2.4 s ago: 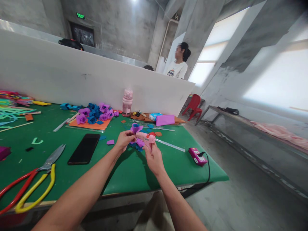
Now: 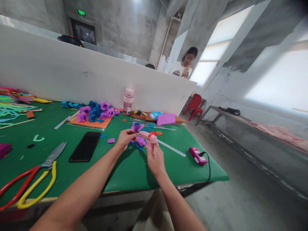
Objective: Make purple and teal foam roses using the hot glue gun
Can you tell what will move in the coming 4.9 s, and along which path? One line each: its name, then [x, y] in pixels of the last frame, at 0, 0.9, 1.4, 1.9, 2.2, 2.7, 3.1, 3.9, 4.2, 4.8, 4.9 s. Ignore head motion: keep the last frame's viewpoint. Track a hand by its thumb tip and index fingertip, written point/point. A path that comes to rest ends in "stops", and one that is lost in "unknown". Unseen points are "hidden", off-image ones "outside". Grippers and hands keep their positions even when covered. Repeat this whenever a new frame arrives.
pink hot glue gun: [152, 138] [153, 137] [154, 137] [153, 137] [154, 137] [156, 138] [155, 138] [154, 138] [156, 138] [167, 141] [169, 142]
right hand: [148, 145]/[147, 137] [149, 144]/[150, 136] [149, 144]/[149, 139] [148, 143]/[147, 140] [149, 144]/[148, 141] [152, 145]/[151, 140] [150, 145]/[152, 137] [150, 144]/[152, 136] [152, 144]/[153, 138] [165, 144]/[165, 147] [166, 144]/[167, 148]

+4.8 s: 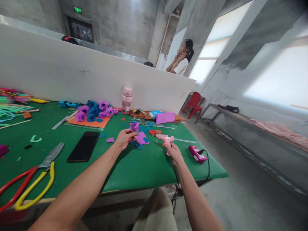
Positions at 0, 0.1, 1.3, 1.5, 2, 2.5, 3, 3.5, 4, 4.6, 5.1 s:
left hand: [139, 133]/[137, 133] [139, 133]/[137, 133] [138, 133]/[135, 133] [138, 134]/[136, 133] [138, 133]/[135, 135] [138, 133]/[135, 132] [138, 132]/[136, 131] [136, 130]/[132, 131] [136, 130]/[133, 130] [135, 130]/[132, 130] [137, 132]/[133, 133]
right hand: [165, 143]/[165, 146] [166, 143]/[167, 147] [130, 131]/[134, 130] [132, 131]/[135, 130] [134, 130]/[136, 130] [134, 129]/[135, 129] [135, 129]/[135, 129] [135, 131]/[134, 128] [135, 133]/[133, 127] [132, 136]/[131, 126] [134, 130]/[135, 128]

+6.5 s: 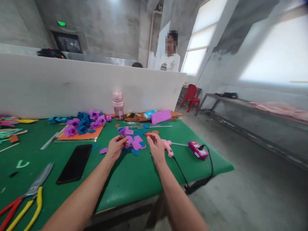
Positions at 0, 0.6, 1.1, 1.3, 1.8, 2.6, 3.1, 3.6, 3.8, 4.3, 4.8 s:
pink hot glue gun: [167, 145] [166, 144] [157, 157] [151, 159] [145, 160] stops
purple foam rose with teal center: [125, 132] [125, 132] [118, 151] [117, 153] [118, 152] stops
left hand: [129, 138]/[125, 139] [129, 138]/[125, 138] [126, 159]/[124, 160] stops
right hand: [150, 136]/[149, 134] [167, 148]/[168, 148] [155, 162]/[154, 164] [147, 166]/[147, 163] [141, 170]/[140, 167] [141, 169]/[138, 169] stops

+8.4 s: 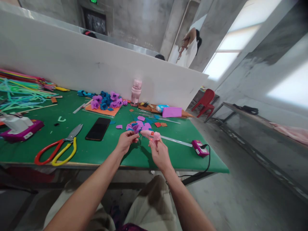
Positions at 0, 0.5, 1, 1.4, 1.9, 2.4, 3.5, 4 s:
pink hot glue gun: [154, 136] [155, 136] [155, 137] [153, 136] [152, 136] [151, 136] [152, 137] [174, 135]
right hand: [151, 142]/[148, 139] [152, 142]/[148, 141] [152, 142]/[149, 141] [150, 142]/[147, 139] [149, 142]/[146, 140] [149, 142]/[146, 137] [149, 143]/[146, 144] [168, 138]/[167, 139]

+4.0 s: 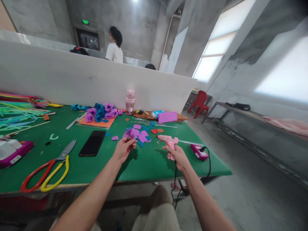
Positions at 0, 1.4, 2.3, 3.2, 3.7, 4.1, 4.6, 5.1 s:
purple foam rose with teal center: [131, 134] [135, 124] [133, 124] [137, 124] [137, 124] [136, 124] [136, 123] [136, 127]
left hand: [136, 140]/[132, 140] [137, 129]/[134, 130] [135, 129]/[132, 129] [139, 131]/[136, 131] stops
right hand: [165, 146]/[164, 147] [142, 127]/[135, 127] [133, 132]/[133, 126] [136, 128]/[137, 128] [137, 128]/[138, 128] [141, 125]/[136, 127] [139, 127]/[137, 126] [136, 130]/[136, 127]

